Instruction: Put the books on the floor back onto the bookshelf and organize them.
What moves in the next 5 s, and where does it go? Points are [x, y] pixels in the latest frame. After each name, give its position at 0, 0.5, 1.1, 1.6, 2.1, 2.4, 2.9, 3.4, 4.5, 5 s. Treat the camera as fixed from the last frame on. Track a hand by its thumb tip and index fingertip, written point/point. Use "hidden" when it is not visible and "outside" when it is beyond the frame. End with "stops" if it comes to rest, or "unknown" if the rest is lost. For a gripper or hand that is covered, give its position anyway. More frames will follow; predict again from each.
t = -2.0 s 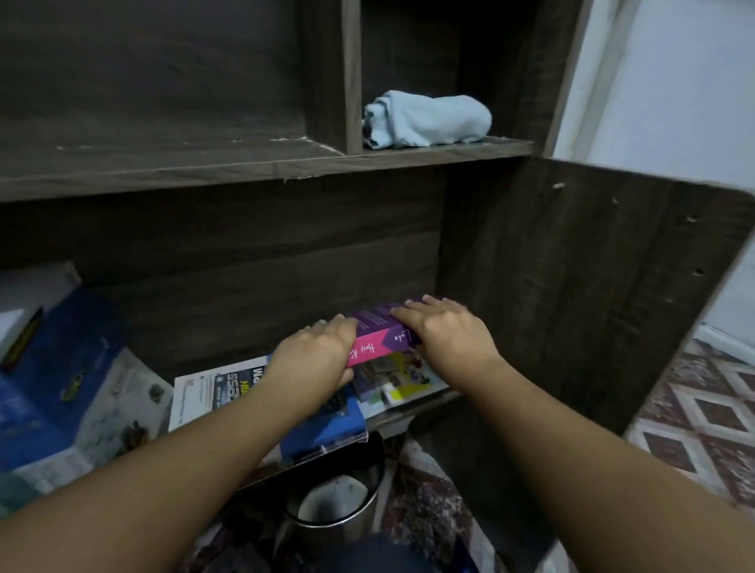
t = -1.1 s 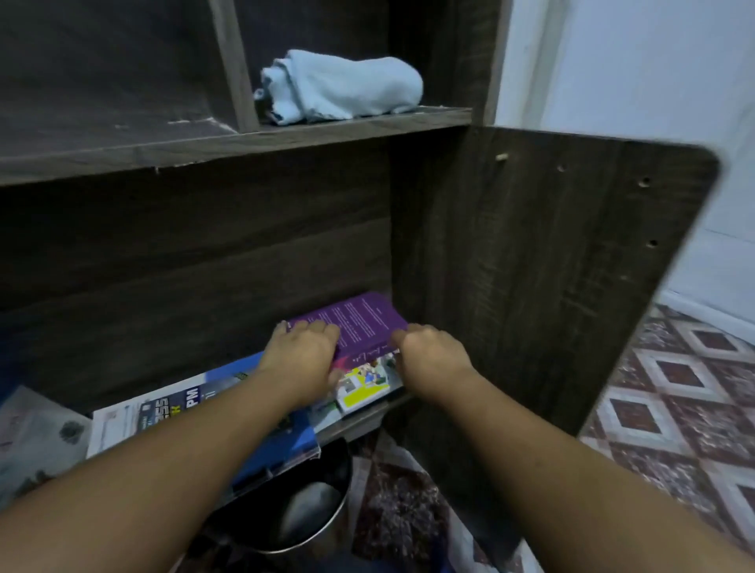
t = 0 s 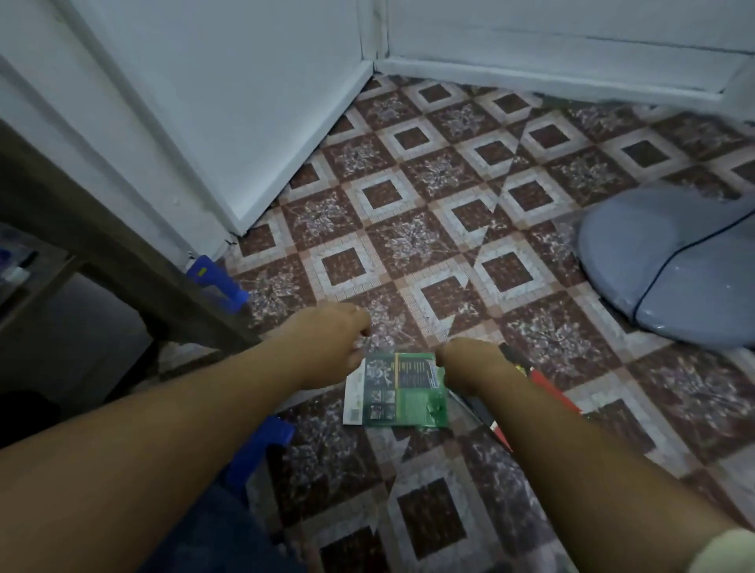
red and black book bundle: [533, 388] [525, 389] [526, 397] [504, 376] [293, 319] [182, 339] outside outside outside outside
left hand: [371, 343]/[374, 325] [400, 354]/[401, 337] [401, 352]/[405, 335] [363, 338]/[365, 308] [242, 322]/[254, 249] [174, 319]/[179, 295] outside outside outside [280, 351]/[283, 327]
right hand: [453, 369]/[442, 359] [490, 419]/[489, 377] [498, 414]/[489, 371] [486, 357]/[483, 345] [301, 309]/[304, 291] [204, 322]/[204, 293] outside outside [75, 343]/[89, 327] [362, 353]/[351, 347]

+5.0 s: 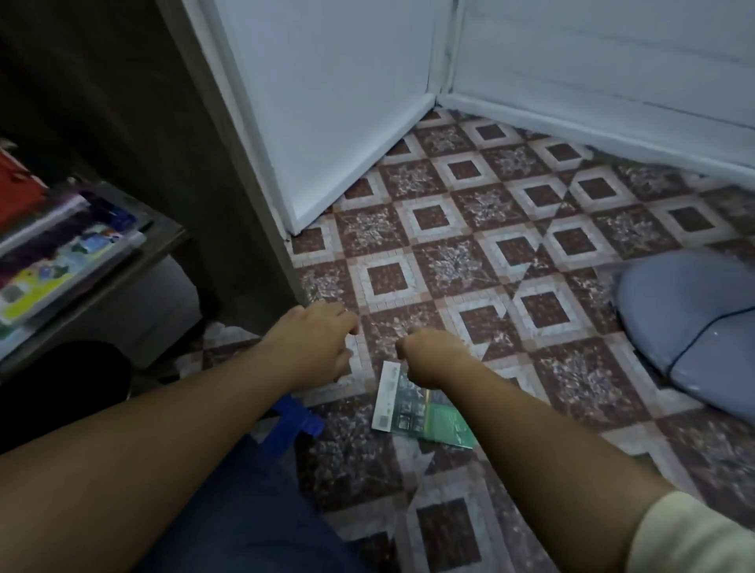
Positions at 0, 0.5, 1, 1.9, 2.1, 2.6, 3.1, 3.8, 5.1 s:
green book with white strip: [422, 408] [426, 401] [428, 406] [265, 336] [194, 300] outside outside stops
left hand: [359, 344]/[361, 324] [375, 350]/[376, 331] [369, 338]/[371, 320] [221, 343]/[226, 311] [126, 321]/[133, 304] outside outside outside outside
right hand: [417, 360]/[405, 354] [417, 415]/[408, 386] [424, 429]/[410, 385] [273, 322]/[283, 308] [185, 299]/[189, 280] outside outside outside outside

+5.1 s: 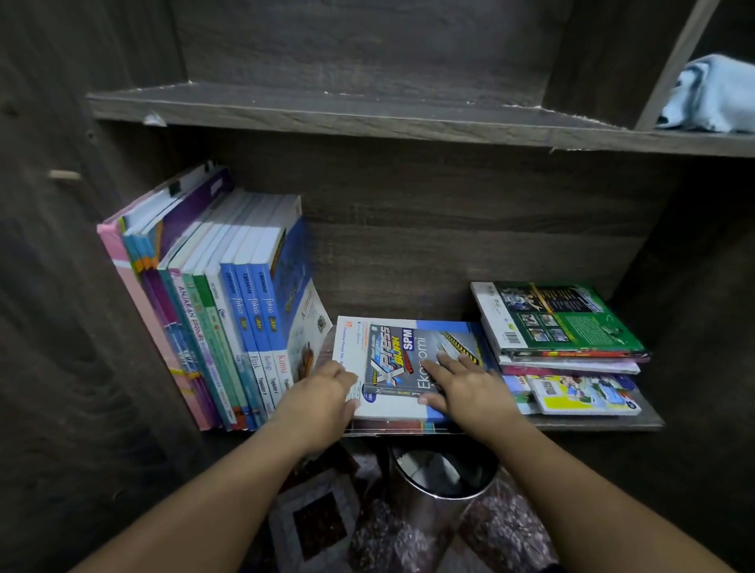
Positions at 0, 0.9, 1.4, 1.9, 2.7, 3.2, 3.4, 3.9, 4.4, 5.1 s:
small grey Ekonomi SPM book: [419, 360] [337, 306] [304, 305] [306, 324] stops
blue and white Fokus Kimia book: [401, 404] [401, 404] [401, 404] [401, 404] [406, 367] [398, 365] [392, 341] [371, 277] [406, 320] [309, 304]
left hand: [360, 394]/[356, 368] [298, 308]/[307, 273] [293, 291]/[270, 240] [289, 311]/[268, 243] [383, 412]/[375, 367] [375, 405]/[374, 364] [396, 397]/[376, 352] [357, 300]/[350, 294] [377, 296]/[356, 259] [296, 210]/[318, 162]
right hand: [419, 394]/[423, 354] [353, 344]/[358, 326] [317, 370]/[312, 321] [328, 378]/[324, 348] [462, 427]/[442, 378] [441, 410]/[461, 361] [443, 345]/[448, 317] [426, 323]/[431, 276] [453, 316]/[476, 273] [374, 469]/[371, 386]

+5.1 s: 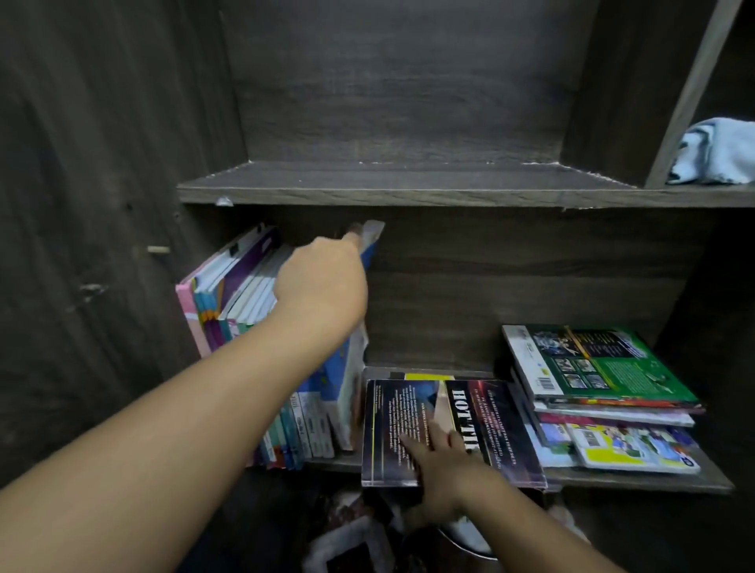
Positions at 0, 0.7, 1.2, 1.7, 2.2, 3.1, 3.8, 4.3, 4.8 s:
small grey Ekonomi SPM book: [341, 367] [341, 367] [341, 367] [341, 367] [328, 347] [219, 417] [374, 354] [359, 348] [358, 339]
blue and white Fokus Kimia book: [344, 348] [351, 350] [324, 355] [334, 352] [338, 356] [310, 360] [341, 335] stops
black Hot Tips book: [448, 428] [448, 428] [448, 428] [448, 428] [448, 428] [448, 428] [448, 428] [443, 415] [443, 393]
left hand: [334, 267]/[353, 224] [316, 267]/[332, 246] [316, 354]/[315, 298] [312, 369]/[305, 350] [331, 397]/[314, 381] [275, 382]/[253, 385] [366, 368]/[361, 357] [349, 380]/[347, 337] [391, 412]/[379, 363]
right hand: [406, 516]/[403, 428] [438, 464]/[427, 419] [354, 362]/[337, 288] [373, 331]/[361, 294] [376, 320]/[378, 302] [374, 353]/[342, 317] [487, 446]/[465, 421] [479, 458]/[462, 420] [486, 435]/[464, 402]

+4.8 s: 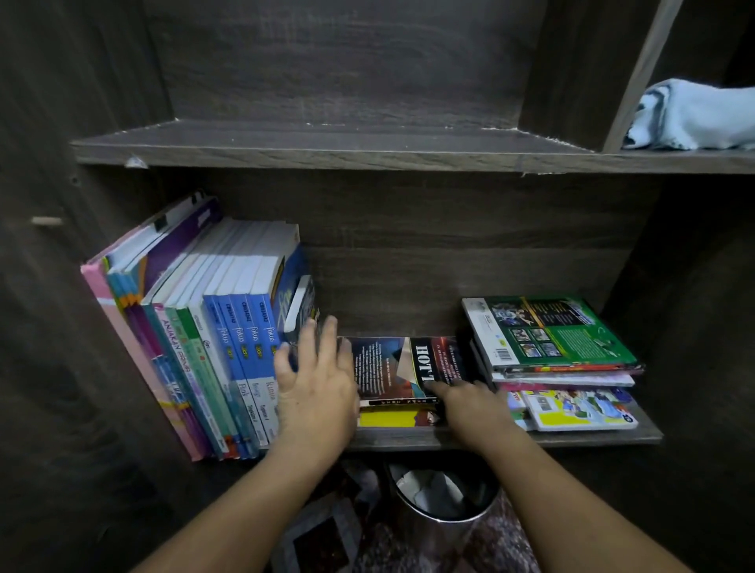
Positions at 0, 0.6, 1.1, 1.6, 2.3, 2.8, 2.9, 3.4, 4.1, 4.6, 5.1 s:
black Hot Tips book: [403, 370] [397, 365] [384, 342] [346, 340] [323, 341] [331, 341] [335, 339] [405, 267] [425, 357] [366, 335] [313, 331]
left hand: [350, 393]/[337, 343] [337, 387]/[353, 369] [355, 335]/[335, 289] [321, 315]/[316, 317] [305, 303]/[304, 242] [327, 299]/[312, 233] [329, 285]/[323, 209] [358, 236]/[331, 181] [341, 343]/[325, 315] [279, 263]/[275, 245] [324, 307]/[285, 284]
right hand: [447, 408]/[425, 377] [449, 403]/[446, 378] [444, 391]/[436, 355] [377, 444]/[368, 378] [397, 427]/[389, 394] [389, 427]/[385, 391] [375, 425]/[381, 374] [471, 343]/[478, 289] [482, 369]/[487, 325] [393, 358]/[357, 291] [384, 371]/[355, 325]

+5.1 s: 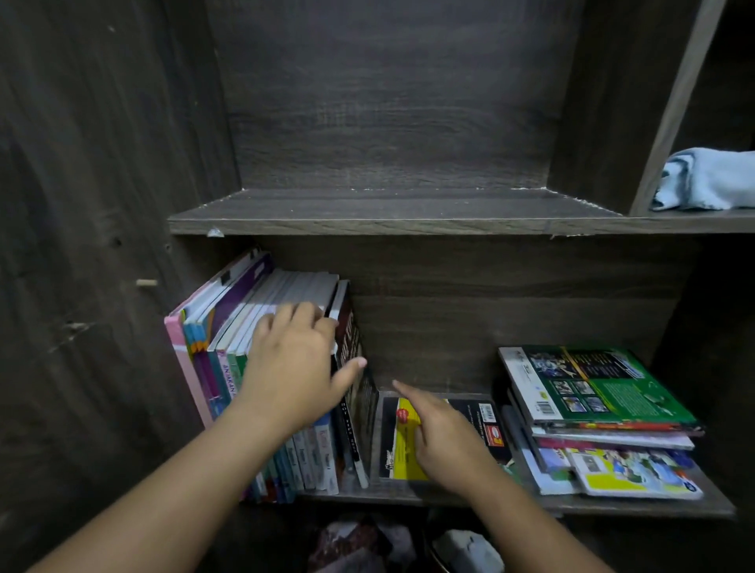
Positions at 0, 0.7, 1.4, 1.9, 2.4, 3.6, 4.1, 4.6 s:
small grey Ekonomi SPM book: [346, 394] [346, 394] [346, 394] [375, 397] [436, 382] [350, 370] [360, 379] [360, 379]
black Hot Tips book: [353, 378] [355, 391] [297, 483] [272, 516] [330, 417] [338, 390] stops
left hand: [364, 356]/[329, 333] [347, 342]/[346, 311] [246, 383]/[267, 318] [254, 388]/[281, 329] [299, 338]/[313, 290] [302, 384]/[334, 302] [334, 384]/[330, 308] [435, 478]/[425, 441]
right hand: [420, 420]/[392, 373] [439, 440]/[409, 402] [394, 434]/[361, 373] [364, 382]/[379, 357] [429, 370]/[431, 325] [342, 393]/[338, 333] [447, 433]/[428, 398] [509, 486]/[506, 459]

